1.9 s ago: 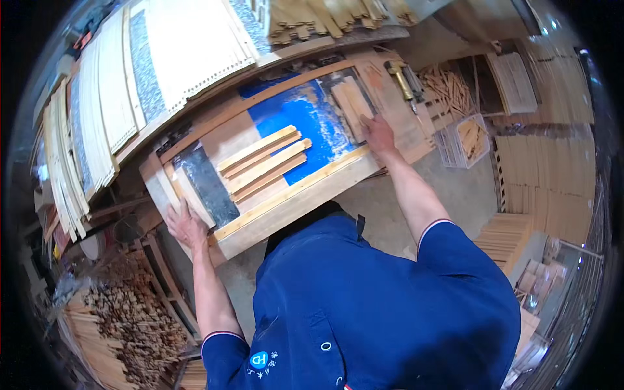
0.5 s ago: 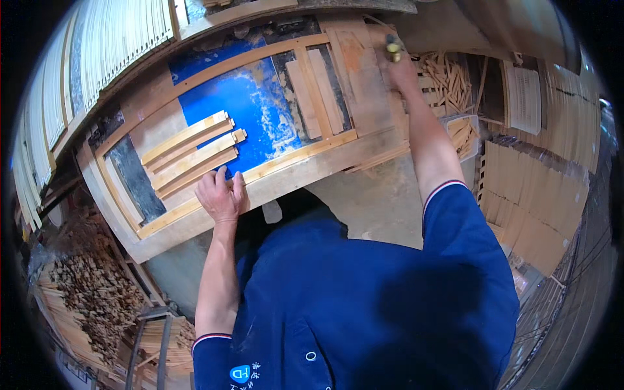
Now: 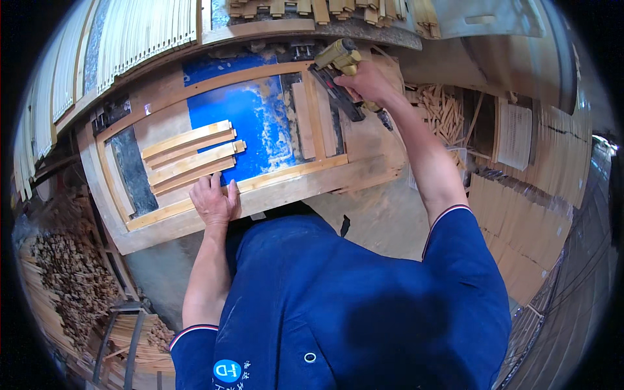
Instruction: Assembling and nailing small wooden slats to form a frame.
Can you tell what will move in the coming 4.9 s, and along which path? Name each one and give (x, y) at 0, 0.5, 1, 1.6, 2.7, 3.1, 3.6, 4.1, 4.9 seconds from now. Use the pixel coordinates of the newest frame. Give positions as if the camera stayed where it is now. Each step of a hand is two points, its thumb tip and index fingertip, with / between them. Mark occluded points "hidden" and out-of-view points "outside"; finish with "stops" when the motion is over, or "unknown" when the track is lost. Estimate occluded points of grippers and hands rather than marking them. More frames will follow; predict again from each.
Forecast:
gold pneumatic nail gun: (340, 70) (336, 65) (345, 123) (342, 179) (92, 136) (92, 136) (94, 137) (135, 232) (139, 225)
left hand: (233, 182)/(218, 174) (234, 182)/(219, 174) (232, 180)/(217, 171) (233, 178)/(218, 170) (181, 202)/(174, 200) (186, 202)/(179, 200) (183, 201)/(178, 202) (202, 197)/(188, 185) (192, 201)/(186, 191)
right hand: (338, 82)/(346, 83) (339, 78)/(348, 81) (353, 140)/(353, 127) (360, 183)/(352, 172) (112, 131)/(125, 122) (114, 129)/(122, 123) (116, 126)/(120, 122) (154, 216)/(145, 210) (164, 213)/(147, 204)

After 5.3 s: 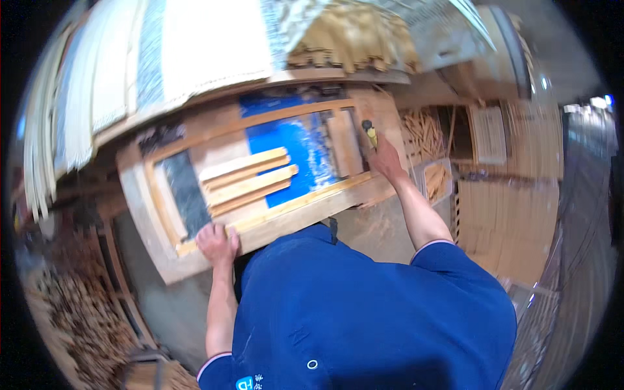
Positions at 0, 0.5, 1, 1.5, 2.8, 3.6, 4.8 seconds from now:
gold pneumatic nail gun: (371, 135) (388, 120) (395, 126) stops
assembled wooden frame: (249, 122) (249, 122) (251, 123) (313, 132) (366, 205) (370, 201) hidden
left hand: (231, 229)/(222, 227) (220, 233)/(215, 231) (219, 232)/(213, 230) (230, 230)/(217, 225) (293, 242)/(291, 231) (159, 168)/(152, 165) (229, 225)/(210, 235)
right hand: (373, 148)/(374, 133) (384, 133)/(391, 119) (277, 125)/(279, 109) (358, 158)/(376, 141) (367, 204)/(363, 203) (375, 198)/(369, 201) (282, 182)/(278, 163)

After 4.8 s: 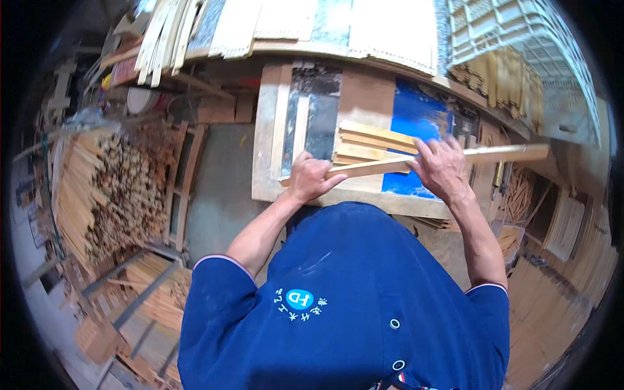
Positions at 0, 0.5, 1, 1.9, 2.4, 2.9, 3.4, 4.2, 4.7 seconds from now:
long straight wooden rail: (390, 165) (377, 186) (370, 191) (376, 190) stops
long curved wooden rail: hidden hidden hidden (394, 138) (390, 99) (377, 103) (388, 97) stops
short wooden slat: (371, 153) (371, 153) (371, 153) (371, 153) (371, 153) (378, 157) (367, 164) (286, 120) (292, 129)
short wooden slat: (378, 133) (378, 133) (378, 133) (378, 133) (378, 133) (378, 133) (378, 133) (411, 133) (461, 152)
left hand: (344, 177)/(322, 177) (239, 79)/(239, 78) (227, 17)/(221, 30) (345, 137)/(338, 121) (367, 187)/(367, 169) (360, 168)/(361, 154) (340, 182)/(340, 168) (286, 129)/(284, 124) (356, 173)/(355, 164)
right hand: (414, 162)/(419, 145) (394, 186)/(401, 185) (387, 193)/(395, 191) (418, 152)/(420, 133) (397, 104)/(398, 93) (386, 107)/(383, 101) (378, 125)/(380, 114) (423, 157)/(424, 148) (454, 170)/(457, 161)

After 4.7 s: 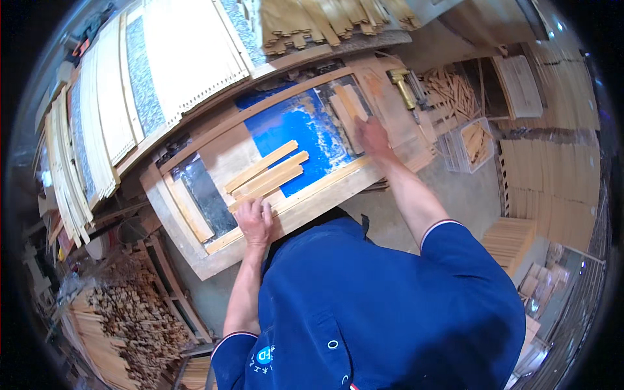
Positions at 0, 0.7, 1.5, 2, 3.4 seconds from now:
gold pneumatic nail gun: (406, 88) (406, 88) (400, 81) (397, 149) (385, 100)
left hand: (265, 204)/(259, 197) (280, 207)/(274, 202) (302, 191)/(286, 186) stops
right hand: (359, 129)/(357, 118) (354, 124)/(350, 117) (399, 93)/(406, 81) (407, 158)/(402, 146) (386, 111)/(389, 110)

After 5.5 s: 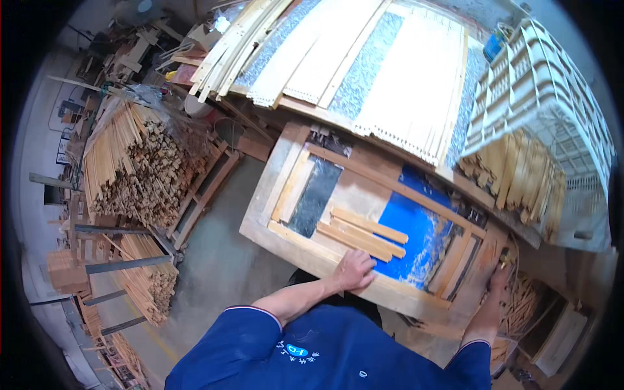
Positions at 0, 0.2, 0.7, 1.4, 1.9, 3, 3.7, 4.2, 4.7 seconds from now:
thin curved wooden strip: hidden hidden (227, 48) (237, 39) (237, 29) (215, 50) (217, 38) (219, 28) (219, 28)
bundle of curved wooden strips: (229, 47) (229, 47) (214, 28) (209, 45) (209, 45) (209, 45) (209, 45) (204, 42) (212, 8)
left hand: (366, 275)/(363, 266) (313, 207)/(307, 206) (206, 63)/(194, 62) (238, 63)/(233, 40) (231, 60)/(222, 42) (213, 68)/(204, 67) (225, 59)/(213, 60) (223, 48)/(217, 55) (199, 35)/(200, 41)
right hand: (490, 260)/(498, 255) (479, 260)/(487, 258) (468, 273)/(470, 274) (440, 278)/(443, 278) (433, 276)/(436, 275) (436, 272)/(438, 272) (444, 273)/(445, 272) (439, 282)/(441, 280) (423, 284)/(426, 285)

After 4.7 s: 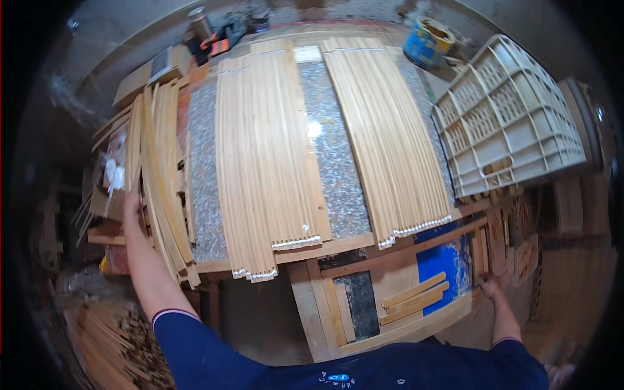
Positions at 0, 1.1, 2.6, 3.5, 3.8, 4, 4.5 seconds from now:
wooden-handled hammer: hidden hidden (421, 310) (493, 292) (491, 289) (498, 283) (514, 252)
bundle of curved wooden strips: (136, 151) (179, 191) (179, 191) hidden hidden hidden hidden
left hand: (139, 184)/(143, 187) (146, 180)/(149, 187) (454, 328)/(452, 322) (455, 315)/(457, 303) unknown
right hand: (479, 280)/(481, 278) (470, 315)/(471, 310) (468, 318)/(460, 300) (494, 300)/(495, 299) (490, 295)/(492, 295) (499, 289)/(500, 287) (512, 256)/(509, 263)

